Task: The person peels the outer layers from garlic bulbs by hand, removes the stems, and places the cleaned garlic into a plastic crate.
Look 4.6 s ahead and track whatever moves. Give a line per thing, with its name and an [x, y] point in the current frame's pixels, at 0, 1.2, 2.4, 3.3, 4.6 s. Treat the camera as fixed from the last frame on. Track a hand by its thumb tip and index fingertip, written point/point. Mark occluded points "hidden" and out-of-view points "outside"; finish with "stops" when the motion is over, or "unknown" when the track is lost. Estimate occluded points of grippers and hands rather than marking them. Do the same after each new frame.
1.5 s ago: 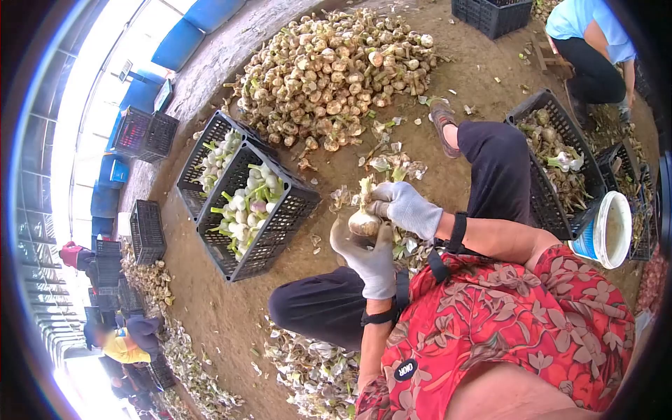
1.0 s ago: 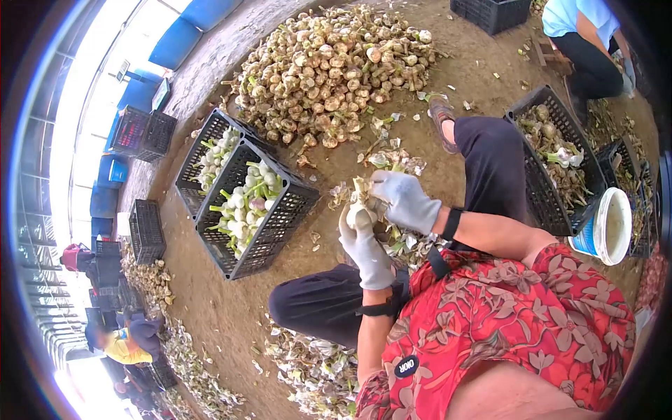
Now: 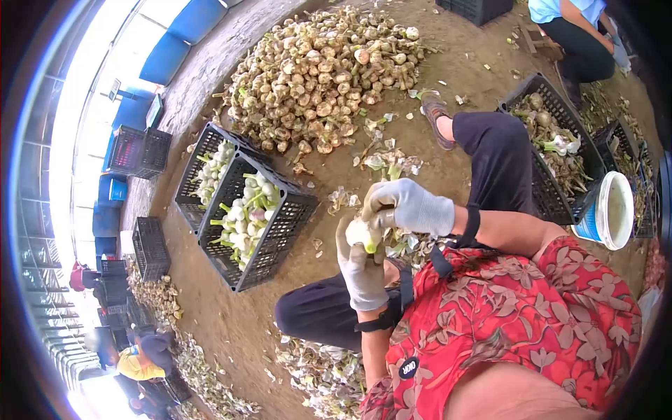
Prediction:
garlic bulb with green stem: [361, 232] [372, 244] [378, 240] [366, 237] [370, 240]
left hand: [356, 244]/[350, 219] [349, 235]/[367, 219] [350, 238]/[371, 221] [337, 236]/[367, 225] [340, 230]/[368, 221]
right hand: [376, 228]/[366, 215] [374, 221]/[373, 222] [367, 198]/[362, 191] [381, 234]/[370, 225] [378, 231]/[363, 219]

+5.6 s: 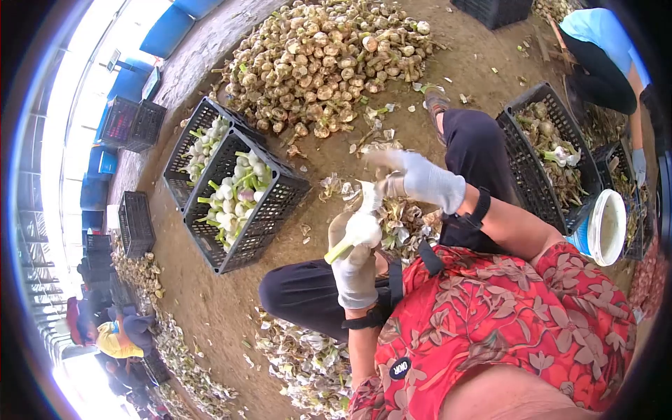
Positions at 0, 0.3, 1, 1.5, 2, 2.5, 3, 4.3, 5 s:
garlic bulb with green stem: [362, 230] [353, 225] [339, 241] [326, 217] hidden hidden hidden hidden hidden
heap of loose garlic peels: [405, 226] [405, 226] [405, 226] [405, 226] [405, 226] [397, 196] [333, 226] [283, 261] [283, 261]
left hand: [365, 247]/[346, 211] [338, 234]/[340, 207] [328, 234]/[326, 208] [301, 211]/[312, 205] [356, 158]/[348, 145] [424, 234]/[436, 228] [352, 194]/[345, 191] [332, 111]/[318, 105] [379, 164]/[366, 158]
right hand: [378, 185]/[366, 162] [370, 223]/[366, 218] [363, 240]/[350, 230] [351, 116]/[334, 99] [384, 34]/[375, 32] [397, 42]/[390, 39] [412, 32]/[404, 31] [400, 46]/[400, 57] [371, 161]/[384, 159]

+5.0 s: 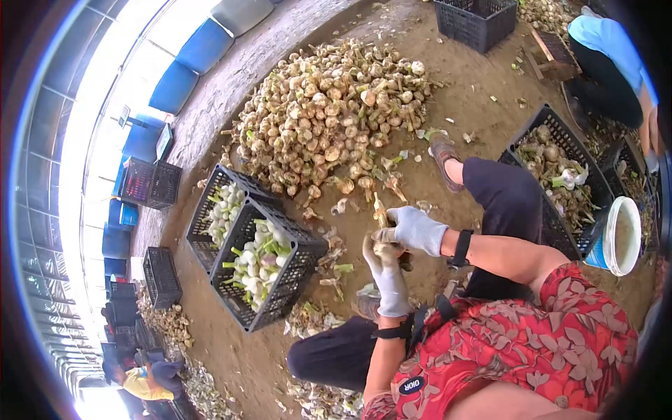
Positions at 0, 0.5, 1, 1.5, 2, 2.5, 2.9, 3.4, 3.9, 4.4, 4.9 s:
garlic bulb with green stem: [385, 244] [384, 282] [380, 296] [386, 295] [385, 295] [368, 286] [384, 298] [358, 294] [364, 293] [339, 311] [366, 294]
left hand: [386, 243]/[374, 232] [379, 287]/[377, 266] [390, 306]/[367, 278] [396, 302]/[366, 281] [356, 292]/[391, 290] [363, 298]/[364, 279] [361, 293]/[381, 289] [361, 292]/[341, 287] [359, 296]/[355, 287] [334, 312]/[329, 305] [365, 295]/[359, 287]
right hand: [378, 239]/[391, 231] [394, 271]/[385, 269] [384, 289]/[381, 282] [395, 282]/[385, 273] [395, 277]/[391, 267] [394, 295]/[387, 290] [400, 301]/[391, 300] [381, 303]/[384, 278] [391, 294]/[383, 284] [401, 264]/[403, 253] [389, 295]/[381, 286]

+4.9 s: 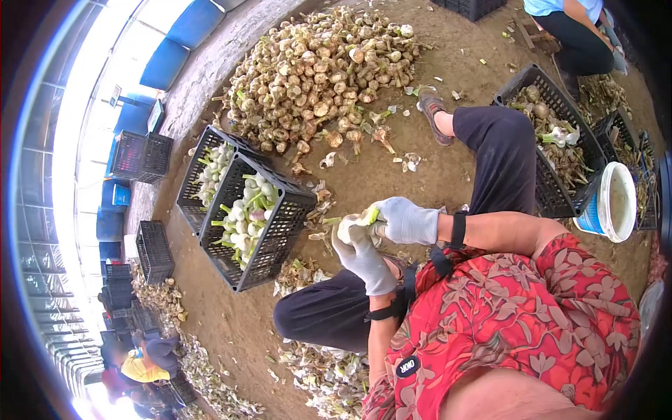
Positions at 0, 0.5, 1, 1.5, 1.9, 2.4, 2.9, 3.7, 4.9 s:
garlic bulb with green stem: [352, 228] [353, 238] [353, 238] [365, 241] [384, 254] [368, 217] [371, 217] [358, 207] hidden
left hand: [350, 227]/[345, 221] [332, 238]/[350, 223] [351, 242]/[344, 224] [353, 242]/[349, 221] [377, 253]/[361, 215] [377, 224]/[321, 211] [372, 225]/[371, 217] [366, 215]/[370, 214] [351, 145]/[342, 143]
right hand: [375, 230]/[368, 221] [398, 197]/[393, 192] [382, 229]/[365, 212] [377, 227]/[374, 221] [369, 213]/[367, 203] [371, 222]/[356, 210] [369, 170]/[359, 172] [357, 193]/[353, 190] [371, 91]/[374, 93]

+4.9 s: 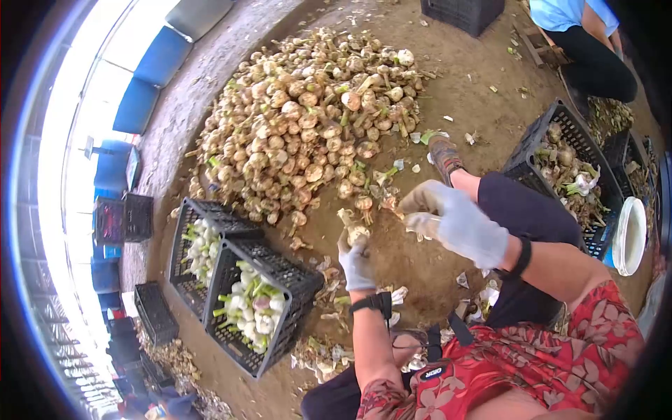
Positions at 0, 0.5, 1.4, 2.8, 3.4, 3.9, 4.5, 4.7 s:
garlic bulb with green stem: [357, 234] [393, 378] [404, 398] [406, 402] [404, 406] [396, 397] [393, 405] [396, 405]
left hand: [362, 237]/[349, 229] [402, 354]/[370, 344] [398, 394]/[375, 354] [415, 396]/[379, 351] [413, 395]/[383, 358] [393, 402]/[372, 361] [396, 389]/[365, 364] [396, 393]/[365, 365]
right hand: [405, 222]/[404, 212] [383, 354]/[378, 345] [416, 356]/[403, 359] [409, 386]/[396, 357] [413, 381]/[406, 367] [407, 379]/[402, 367] [392, 393]/[387, 364] [397, 378]/[393, 366]

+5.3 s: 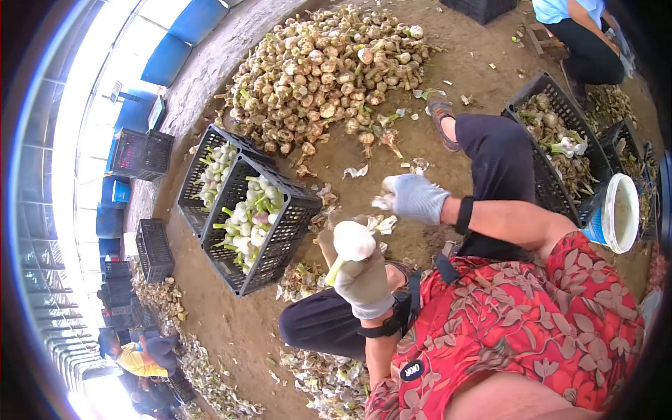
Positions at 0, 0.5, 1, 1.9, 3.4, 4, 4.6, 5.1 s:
garlic bulb with green stem: [366, 139] [366, 139] [366, 139] [366, 139] [372, 218] [368, 214] [373, 225] [378, 220]
left hand: [359, 256]/[324, 231] [296, 156]/[295, 146] [370, 105]/[371, 100] [374, 149]/[370, 146] [389, 224]/[356, 206] [345, 222]/[375, 205] [351, 225]/[377, 220] [367, 219]/[375, 214]
right hand: [387, 203]/[390, 198] [369, 94]/[355, 94] [375, 95]/[362, 97] [415, 57]/[413, 65] [389, 211]/[374, 204] [395, 207]/[386, 203] [406, 175]/[401, 160] [401, 223]/[398, 212]

